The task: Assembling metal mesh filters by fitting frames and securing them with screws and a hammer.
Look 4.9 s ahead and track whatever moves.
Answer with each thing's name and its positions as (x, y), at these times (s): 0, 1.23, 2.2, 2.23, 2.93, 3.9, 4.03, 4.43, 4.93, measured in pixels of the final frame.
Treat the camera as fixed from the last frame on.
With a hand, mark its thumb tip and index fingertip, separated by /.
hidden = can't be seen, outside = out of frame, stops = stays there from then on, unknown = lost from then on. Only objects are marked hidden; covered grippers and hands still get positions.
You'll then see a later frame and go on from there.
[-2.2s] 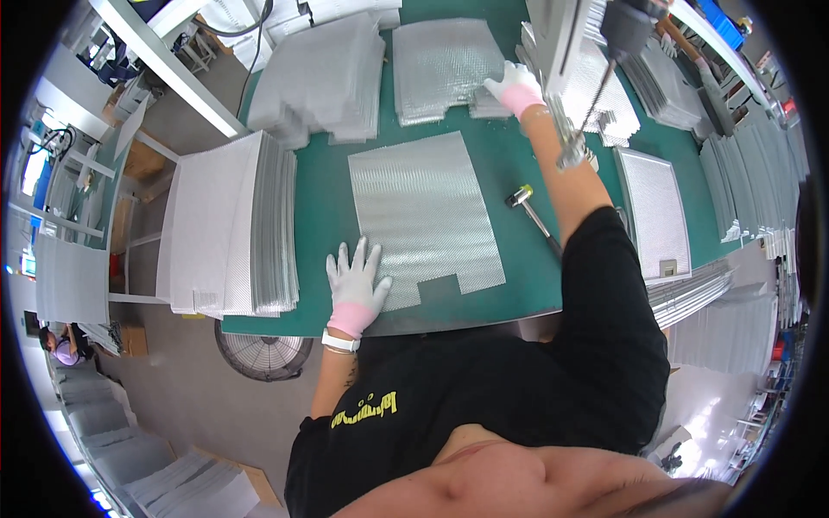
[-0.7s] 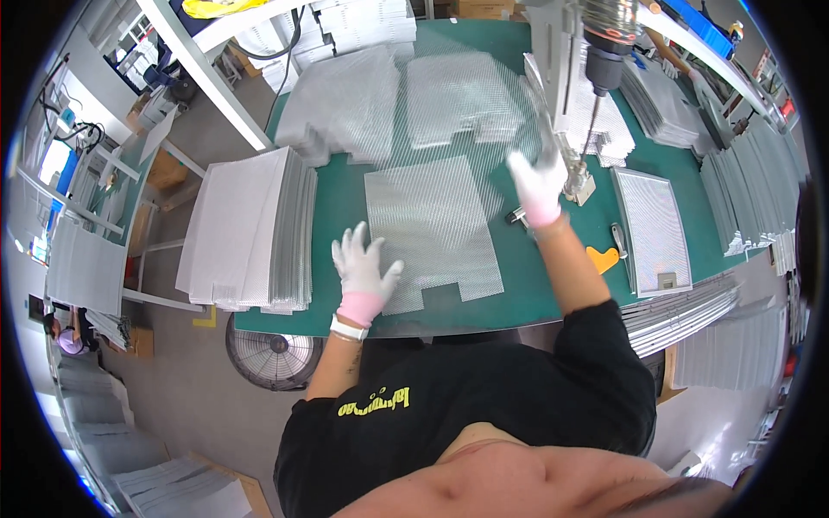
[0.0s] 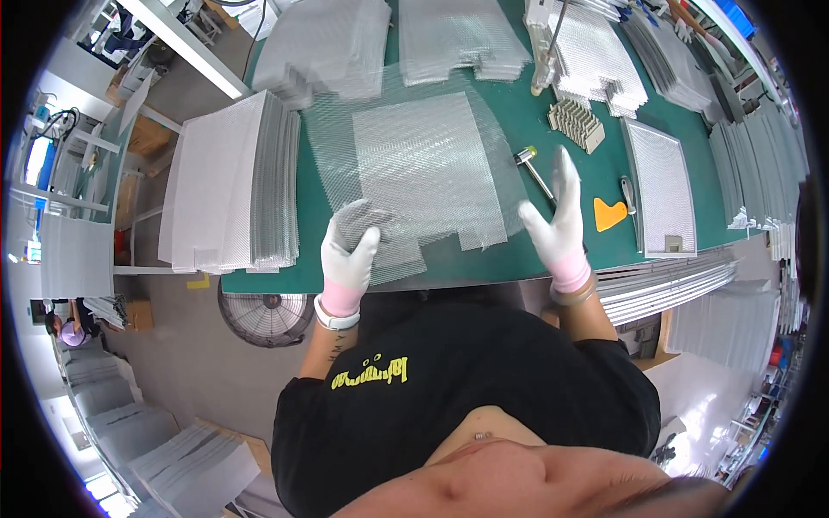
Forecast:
notched fine mesh sheet: (408, 166) (423, 171) (427, 171) (427, 171) (427, 171) (427, 171) (427, 171) hidden hidden
notched fine mesh sheet: (321, 39) (321, 39) (321, 39) (321, 39) (308, 39) (428, 149) (421, 173) stops
left hand: (375, 228)/(361, 200) (403, 228)/(375, 194) (409, 229)/(396, 197) (410, 230)/(396, 197) (410, 218)/(402, 199) (345, 219)/(339, 189) (388, 232)/(346, 199) (396, 231)/(354, 199) (397, 233)/(357, 203)
right hand: (520, 203)/(563, 151) (488, 209)/(493, 180) (461, 240)/(467, 205) (460, 244)/(468, 205) (325, 25)/(344, 3) (512, 193)/(523, 140) (497, 217)/(514, 163) (490, 219)/(514, 168) (482, 219)/(493, 181)

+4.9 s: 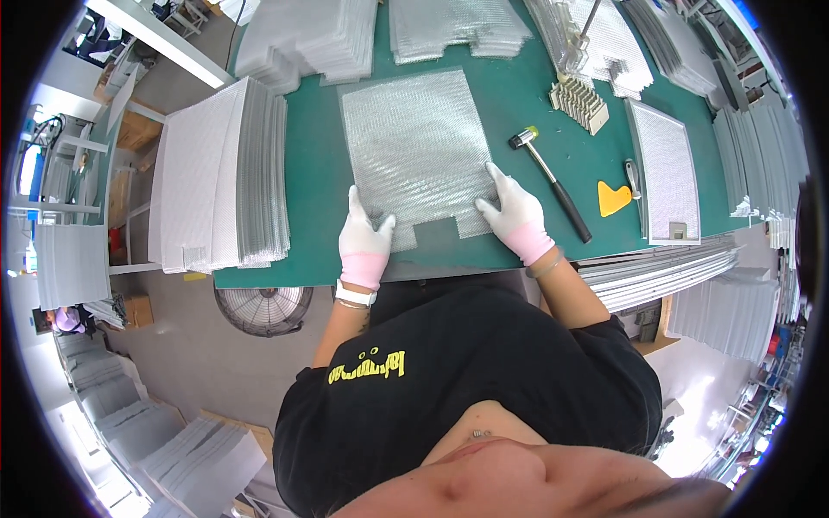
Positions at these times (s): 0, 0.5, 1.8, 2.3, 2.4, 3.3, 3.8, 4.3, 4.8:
notched coarse mesh sheet: hidden hidden (614, 36) (391, 92) (417, 116) (419, 153) (421, 155) (428, 186) (431, 178)
grey-green latch plate: hidden hidden hidden hidden hidden hidden hidden (603, 145) (501, 271)
left hand: (392, 219)/(349, 189) (391, 218)/(348, 187) (383, 220)/(373, 194) (380, 194)/(366, 170) (376, 208)/(342, 179) (397, 215)/(368, 182) (392, 211)/(369, 174) (409, 260)/(397, 234) (429, 256)/(437, 255)
right hand: (481, 203)/(492, 163) (481, 202)/(490, 168) (615, 27)/(641, 28) (489, 195)/(523, 140) (505, 183)/(536, 123) (476, 191)/(491, 153) (521, 138)/(531, 112) (597, 143)/(615, 124) (506, 281)/(510, 277)

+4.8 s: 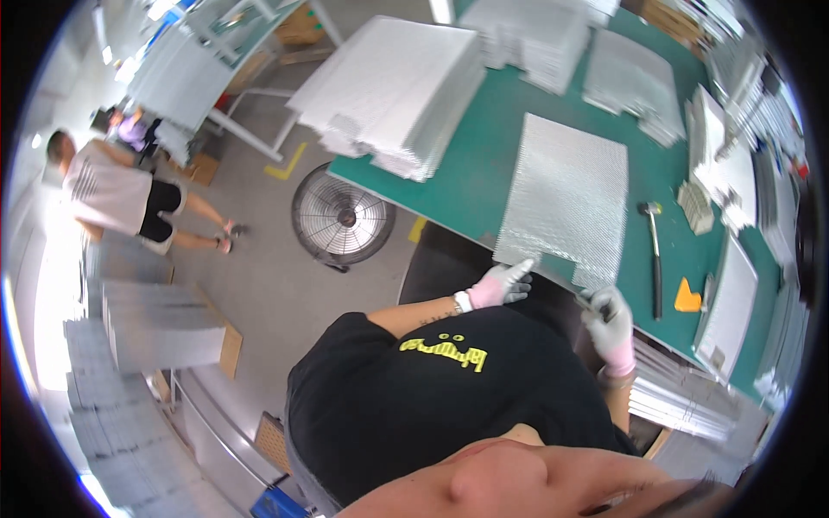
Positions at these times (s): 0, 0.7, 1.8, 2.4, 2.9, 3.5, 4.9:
notched coarse mesh sheet: (566, 201) (565, 205) (564, 212) (563, 213) (564, 211) (559, 213) (574, 247)
grey-green latch plate: (589, 300) (548, 290) (548, 294) (547, 292) (551, 292) (544, 291) (584, 324)
left hand: (532, 260)/(531, 269) (532, 262)/(536, 263) (519, 270)/(523, 272) (516, 282)/(522, 282) (499, 260)/(507, 261) (529, 287)/(529, 294) (575, 307)/(599, 285)
right hand: (587, 312)/(594, 308) (560, 291)/(553, 283) (551, 293)/(542, 290) (548, 294)/(541, 292) (549, 291)/(541, 291) (564, 290)/(551, 293) (588, 313)/(578, 307)

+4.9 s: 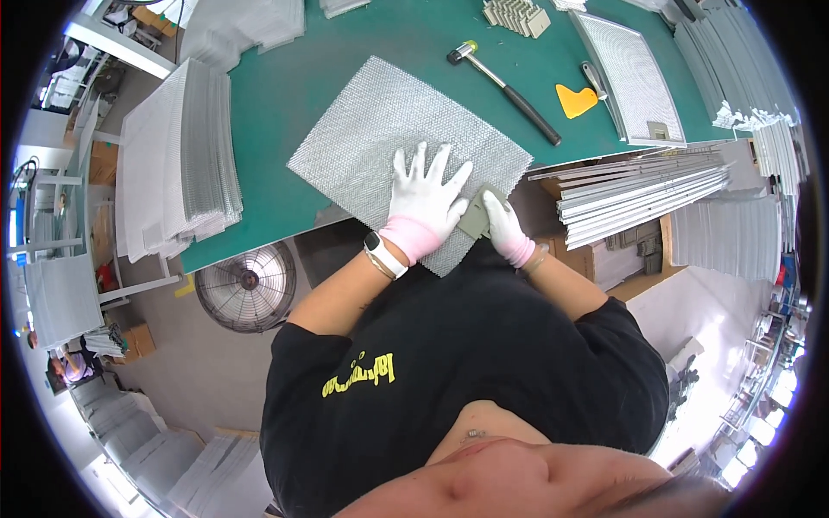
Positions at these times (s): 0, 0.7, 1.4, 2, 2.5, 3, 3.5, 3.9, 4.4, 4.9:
notched coarse mesh sheet: (404, 155) (407, 135) (385, 104) (385, 104) (385, 104) (385, 104) (362, 132) (339, 103) (337, 86) (338, 86)
grey-green latch plate: (478, 214) (452, 197) (413, 162) (413, 162) (413, 162) (413, 162) (365, 207) (340, 172) (350, 138) (349, 138)
aluminium frame strip: hidden hidden (610, 169) (439, 199) (421, 287) (456, 281) (480, 273) (440, 283) (474, 283) (474, 289)
left hand: (463, 201)/(469, 163) (433, 178)/(447, 146) (436, 239)/(443, 229) (289, 236)/(319, 209) (275, 236)/(322, 236) (365, 206)/(333, 177) (429, 191)/(443, 187) (392, 144)/(411, 133) (411, 104)/(423, 97) (409, 105)/(420, 101)
right hand: (486, 192)/(472, 194) (457, 222)/(451, 215) (520, 185)/(521, 182) (559, 187)/(521, 186) (715, 120)/(703, 120) (469, 69)/(468, 65) (461, 152)/(458, 139) (472, 166)/(468, 127) (464, 183)/(457, 148) (467, 188)/(459, 155)

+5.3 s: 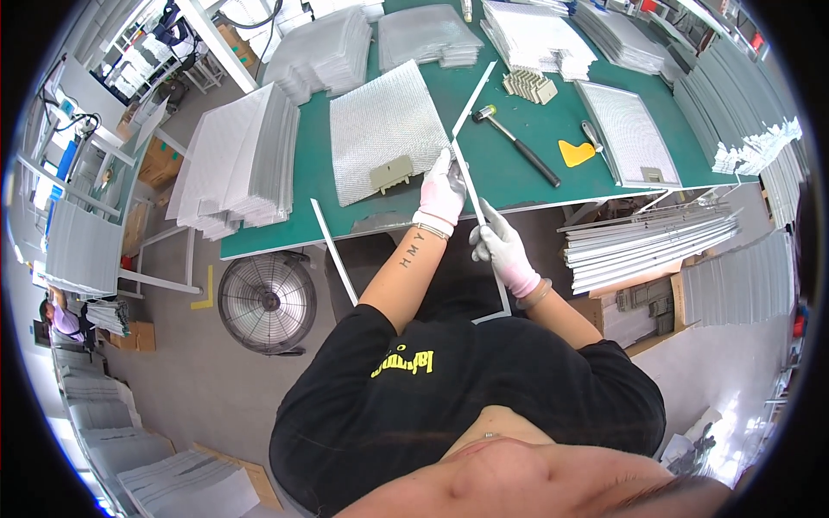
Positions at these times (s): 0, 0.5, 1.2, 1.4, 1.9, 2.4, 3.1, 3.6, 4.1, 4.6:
notched coarse mesh sheet: (387, 131) (391, 131) (391, 133) (394, 132) (387, 145) (369, 128) (310, 102) (331, 107) outside (368, 12)
grey-green latch plate: (391, 172) (394, 173) (394, 175) (396, 174) (400, 188) (394, 177) (367, 198) (359, 225) (362, 70) (386, 94)
aluminium frame strip: (486, 317) (491, 319) (503, 315) (507, 314) (504, 311) (497, 252) (432, 251) (332, 322) (370, 155) (397, 144)
left hand: (442, 151)/(452, 147) (449, 152)/(459, 147) (442, 154)/(451, 151) (447, 153)/(453, 150) (446, 179)/(459, 172) (333, 195)/(325, 171) (298, 264)/(249, 230) (273, 246)/(275, 223) (282, 93)/(283, 78) (333, 110)/(328, 98)
right hand: (483, 228)/(479, 202) (483, 232)/(481, 203) (486, 236)/(485, 205) (485, 238)/(484, 208) (457, 160)/(456, 150) (446, 154)/(441, 143) (425, 161)/(419, 126) (429, 202)/(425, 164) (451, 51)/(477, 63) (448, 80)/(449, 71)

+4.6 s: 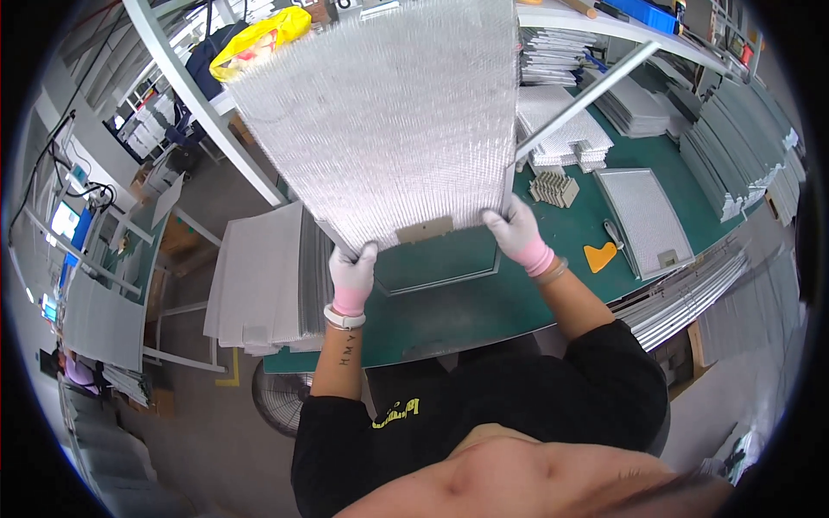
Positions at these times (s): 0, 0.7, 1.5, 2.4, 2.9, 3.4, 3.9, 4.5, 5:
notched coarse mesh sheet: (395, 129) (422, 209) (421, 250) (472, 371) (432, 244) (453, 344) (466, 358) stops
grey-green latch plate: (425, 231) (434, 268) (434, 284) hidden hidden (432, 285) (440, 291) hidden hidden
aluminium frame strip: (440, 282) (437, 277) (437, 287) (510, 285) (460, 260) (431, 279) (443, 282) (480, 273) (492, 270)
left hand: (372, 245)/(365, 232) (362, 250)/(358, 238) (336, 268)/(336, 254) (487, 305)/(493, 284) (335, 277)/(349, 252) (405, 337)/(414, 316) (408, 311)/(417, 298) (459, 300)/(468, 290) (479, 289)/(486, 281)
right hand: (484, 213)/(484, 200) (496, 210)/(493, 190) (507, 192)/(499, 184) (560, 368)/(574, 353) (514, 196)/(504, 189) (545, 322)/(551, 316) (553, 355)/(559, 343) (546, 366)/(552, 358) (545, 361)/(548, 353)

